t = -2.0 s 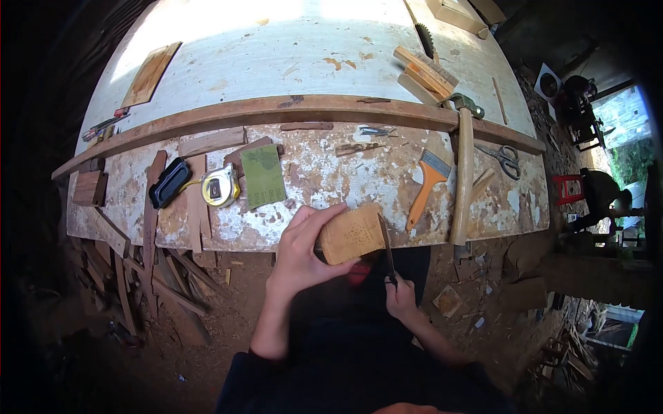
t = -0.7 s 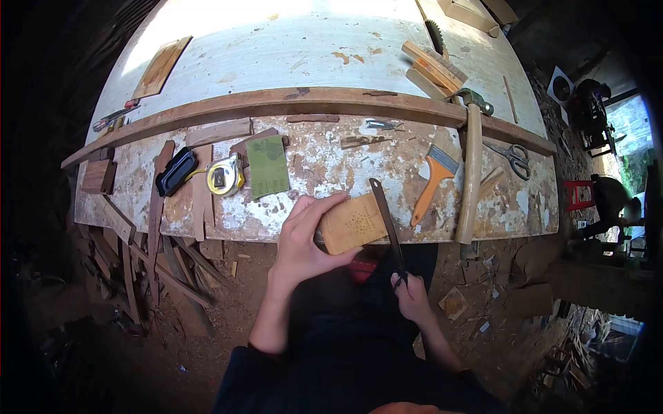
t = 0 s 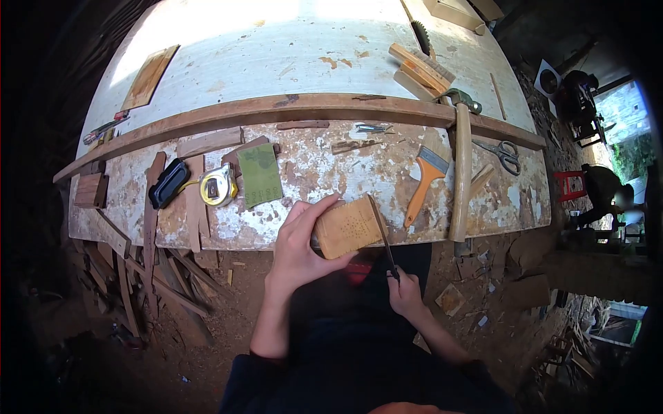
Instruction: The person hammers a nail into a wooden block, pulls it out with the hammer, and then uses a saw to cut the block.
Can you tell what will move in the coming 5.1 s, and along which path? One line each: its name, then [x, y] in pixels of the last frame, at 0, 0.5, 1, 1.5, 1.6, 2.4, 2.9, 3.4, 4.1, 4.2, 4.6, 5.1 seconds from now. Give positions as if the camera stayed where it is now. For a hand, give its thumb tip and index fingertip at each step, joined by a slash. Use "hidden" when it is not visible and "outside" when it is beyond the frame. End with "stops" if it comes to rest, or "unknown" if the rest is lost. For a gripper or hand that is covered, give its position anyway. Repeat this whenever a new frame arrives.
small black-handled hand saw: [384, 238] [382, 214] [390, 244] [388, 241] [388, 246] [388, 243] [381, 215] [385, 229] [390, 241] [401, 235] [399, 234] [375, 233]
left hand: [347, 252]/[333, 193] [350, 252]/[320, 176] [349, 250]/[323, 175] [349, 253]/[327, 181] [349, 251]/[328, 180] [350, 254]/[329, 182] [350, 253]/[330, 183] [350, 253]/[331, 185] [348, 248]/[330, 183] [348, 250]/[332, 186] [362, 250]/[321, 199] [371, 249]/[333, 200]

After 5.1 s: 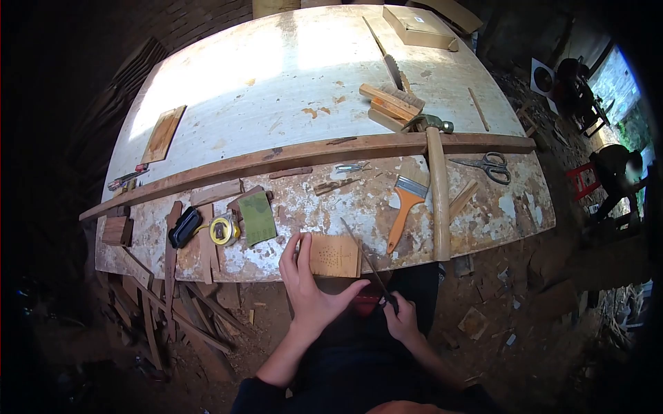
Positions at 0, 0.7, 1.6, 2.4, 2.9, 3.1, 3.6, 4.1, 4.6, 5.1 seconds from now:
small black-handled hand saw: [369, 263] [362, 269] [358, 271] [357, 279] [360, 288] [358, 287] [352, 275] [355, 279] [359, 282] [360, 285]
left hand: [352, 275]/[307, 234] [345, 283]/[307, 229] stops
right hand: [384, 302]/[384, 299] [383, 303]/[376, 298] [375, 309]/[371, 300] [373, 313]/[368, 299] [380, 310]/[376, 307] [378, 308]/[374, 305] [367, 310]/[361, 295] [369, 308]/[364, 298] [371, 310]/[368, 302] [371, 309]/[370, 301]

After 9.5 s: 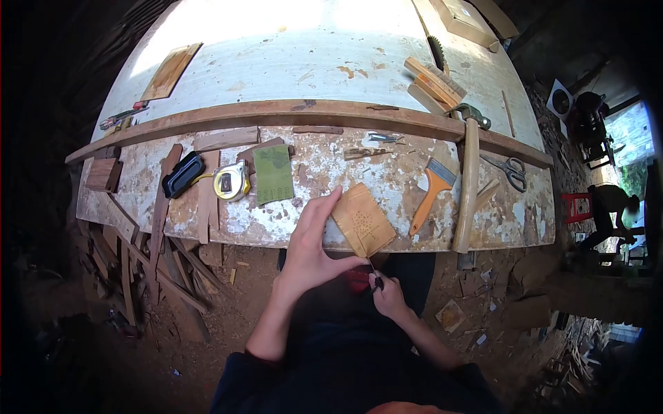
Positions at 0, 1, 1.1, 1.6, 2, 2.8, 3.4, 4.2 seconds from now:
small black-handled hand saw: [369, 260] [371, 266] [372, 265] [391, 253] [389, 254] [374, 252] [375, 260] [371, 249]
right hand: [371, 286]/[368, 272] [384, 297]/[386, 294] [386, 297]/[386, 295] [387, 297]/[387, 293] [390, 292]/[386, 288] [385, 291]/[384, 288] [381, 294]/[380, 287] [381, 286]/[379, 274]

